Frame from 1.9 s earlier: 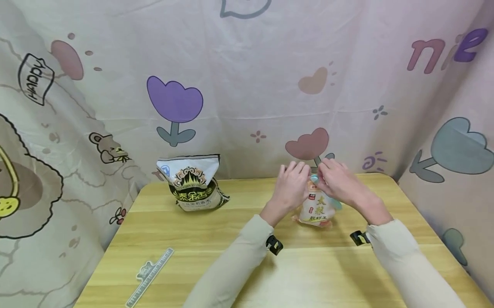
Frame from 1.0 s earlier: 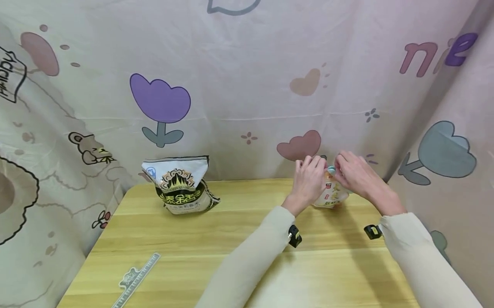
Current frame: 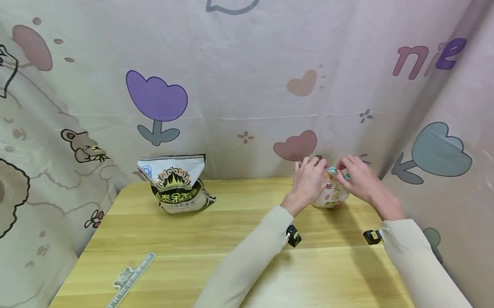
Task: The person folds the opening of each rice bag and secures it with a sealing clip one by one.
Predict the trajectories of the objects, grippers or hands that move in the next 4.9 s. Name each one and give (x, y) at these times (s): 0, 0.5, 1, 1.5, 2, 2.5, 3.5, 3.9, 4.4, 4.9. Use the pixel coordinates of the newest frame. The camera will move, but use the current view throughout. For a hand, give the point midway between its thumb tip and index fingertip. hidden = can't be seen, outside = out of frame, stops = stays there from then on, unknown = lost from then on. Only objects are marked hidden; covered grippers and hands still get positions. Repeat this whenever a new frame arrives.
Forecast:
left hand: (322, 172) (315, 172) (287, 185) (253, 190) (199, 183) (169, 175) (143, 157) (137, 160) stops
right hand: (336, 171) (337, 171) (322, 175) (299, 179) (266, 180) (232, 174) (185, 158) (186, 156) (191, 155) (195, 158)

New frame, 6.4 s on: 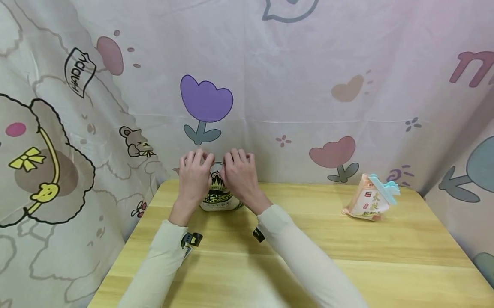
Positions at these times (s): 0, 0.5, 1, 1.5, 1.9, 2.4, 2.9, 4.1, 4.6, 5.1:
white and black rice bag: (218, 187) (221, 192) (232, 197) (250, 202) (269, 210) (289, 220) (306, 226) (301, 226) (295, 227) (292, 228)
left hand: (205, 164) (207, 169) (216, 174) (233, 182) (252, 189) (272, 198) (289, 202) (274, 206) (274, 210) (271, 209)
right hand: (220, 164) (224, 170) (235, 174) (255, 181) (276, 189) (299, 199) (317, 203) (319, 204) (295, 201) (281, 206)

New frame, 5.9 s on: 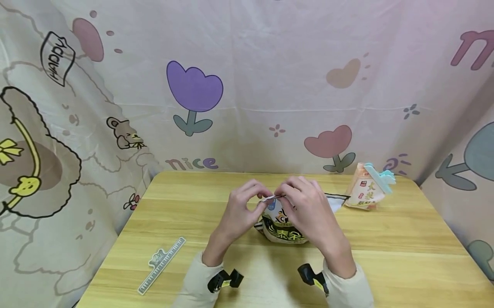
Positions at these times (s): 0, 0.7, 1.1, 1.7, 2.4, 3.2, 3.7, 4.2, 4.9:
right hand: (273, 199) (273, 194) (276, 194) (276, 194) (278, 194) (277, 194) (277, 193) (279, 192) (282, 192)

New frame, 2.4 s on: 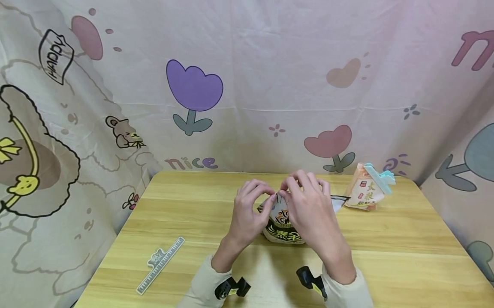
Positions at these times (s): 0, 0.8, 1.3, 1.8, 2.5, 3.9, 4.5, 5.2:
left hand: (271, 197) (269, 198) (265, 201) (259, 205) (261, 205) (251, 203) (272, 197) (274, 197)

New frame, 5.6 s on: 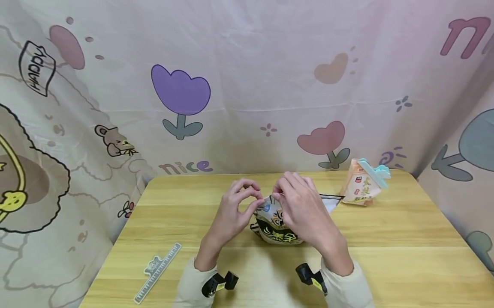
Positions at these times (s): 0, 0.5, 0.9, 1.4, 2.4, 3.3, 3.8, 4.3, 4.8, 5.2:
gray sealing clip: (157, 272) (157, 272) (157, 272) (157, 272) (157, 272) (157, 272) (160, 271) (164, 257) (171, 241) (178, 229)
left hand: (259, 202) (251, 207) (245, 209) (240, 204) (196, 224) (152, 252) (148, 263) (154, 250) (159, 241) (166, 231)

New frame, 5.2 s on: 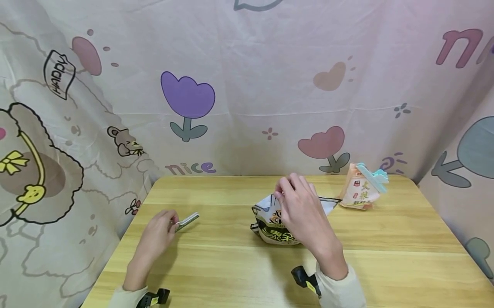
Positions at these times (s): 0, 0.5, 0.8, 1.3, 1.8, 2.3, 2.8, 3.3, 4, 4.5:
gray sealing clip: (181, 225) (189, 214) (195, 207) (201, 200) (215, 200) (226, 199) (236, 201) (237, 198) (243, 197) (246, 192)
left hand: (169, 228) (177, 218) (183, 210) (190, 202) (205, 204) (218, 202) (227, 206) (227, 200) (232, 196) (236, 187)
right hand: (273, 196) (272, 196) (273, 196) (272, 196) (271, 195) (270, 197) (271, 197) (275, 197) (291, 196) (292, 197)

